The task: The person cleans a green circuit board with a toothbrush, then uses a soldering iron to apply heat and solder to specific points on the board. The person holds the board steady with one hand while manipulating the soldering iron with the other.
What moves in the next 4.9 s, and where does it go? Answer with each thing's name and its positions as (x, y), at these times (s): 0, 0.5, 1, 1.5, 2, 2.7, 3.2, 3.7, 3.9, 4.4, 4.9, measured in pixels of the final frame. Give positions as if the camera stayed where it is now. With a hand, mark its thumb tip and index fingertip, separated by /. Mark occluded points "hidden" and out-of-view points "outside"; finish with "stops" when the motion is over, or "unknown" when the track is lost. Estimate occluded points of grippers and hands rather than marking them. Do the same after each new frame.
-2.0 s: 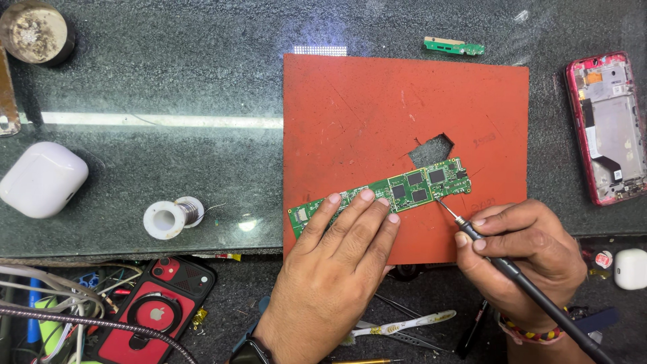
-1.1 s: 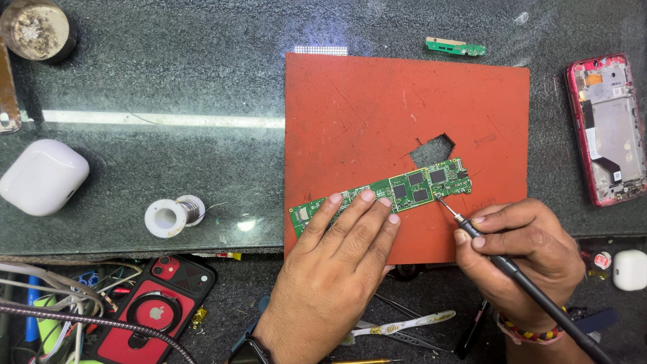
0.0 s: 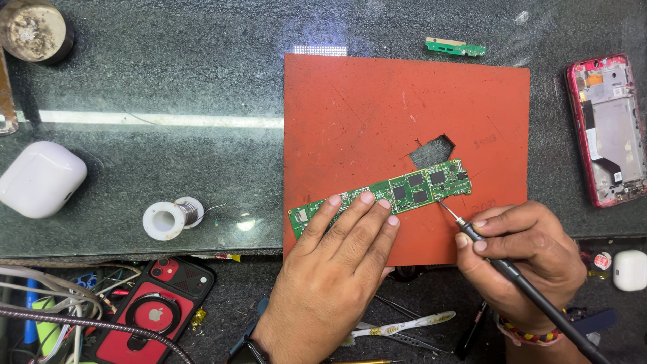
long green circuit board: (382, 196) (382, 196) (381, 196) (381, 195) (381, 196) (367, 203) stops
right hand: (460, 236)/(485, 244) (463, 235)/(486, 242) (458, 237)/(484, 244) (458, 236)/(484, 243) (471, 237)/(498, 244) (458, 239)/(485, 247) (451, 241)/(477, 245) stops

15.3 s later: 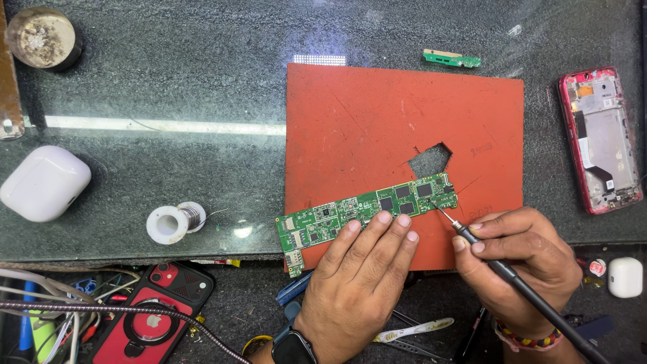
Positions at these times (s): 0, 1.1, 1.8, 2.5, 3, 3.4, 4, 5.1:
black soldering iron: (518, 284) (526, 284) (525, 284) (525, 284) (525, 283) (528, 283) stops
right hand: (458, 239)/(481, 248) (472, 237)/(492, 247) (469, 239)/(490, 248) (469, 238)/(490, 247) (470, 237)/(490, 246) (472, 235)/(493, 246) (473, 237)/(496, 247) (475, 232)/(497, 243)

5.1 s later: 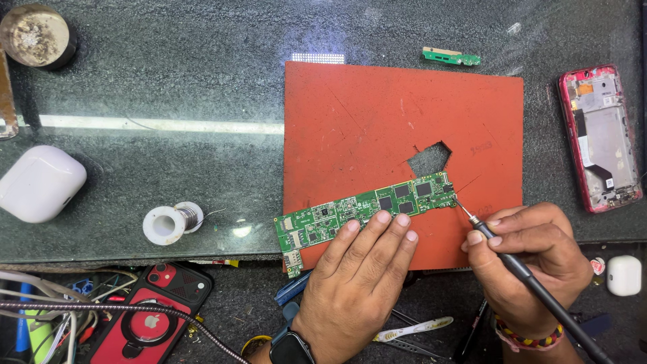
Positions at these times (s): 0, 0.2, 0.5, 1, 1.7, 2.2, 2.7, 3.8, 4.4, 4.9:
black soldering iron: (530, 280) (529, 280) (529, 281) (527, 280) (528, 278) (529, 279) (549, 272) (528, 283) stops
right hand: (474, 232)/(496, 243) (474, 233)/(498, 243) (472, 235)/(497, 245) (471, 234)/(495, 244) (471, 230)/(496, 241) (475, 232)/(499, 242) (497, 228)/(521, 232) (474, 251)/(491, 250) stops

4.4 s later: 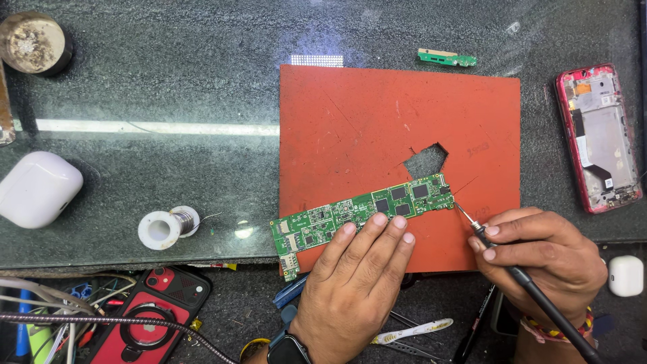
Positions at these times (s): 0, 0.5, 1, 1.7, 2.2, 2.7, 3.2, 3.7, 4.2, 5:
black soldering iron: (526, 282) (525, 282) (529, 282) (546, 281) (551, 275) (551, 275) (550, 276) stops
right hand: (472, 250)/(490, 251) (473, 252)/(490, 251) (476, 251)/(494, 252) (478, 237)/(508, 244) (485, 234)/(511, 239) (484, 236)/(508, 240) stops

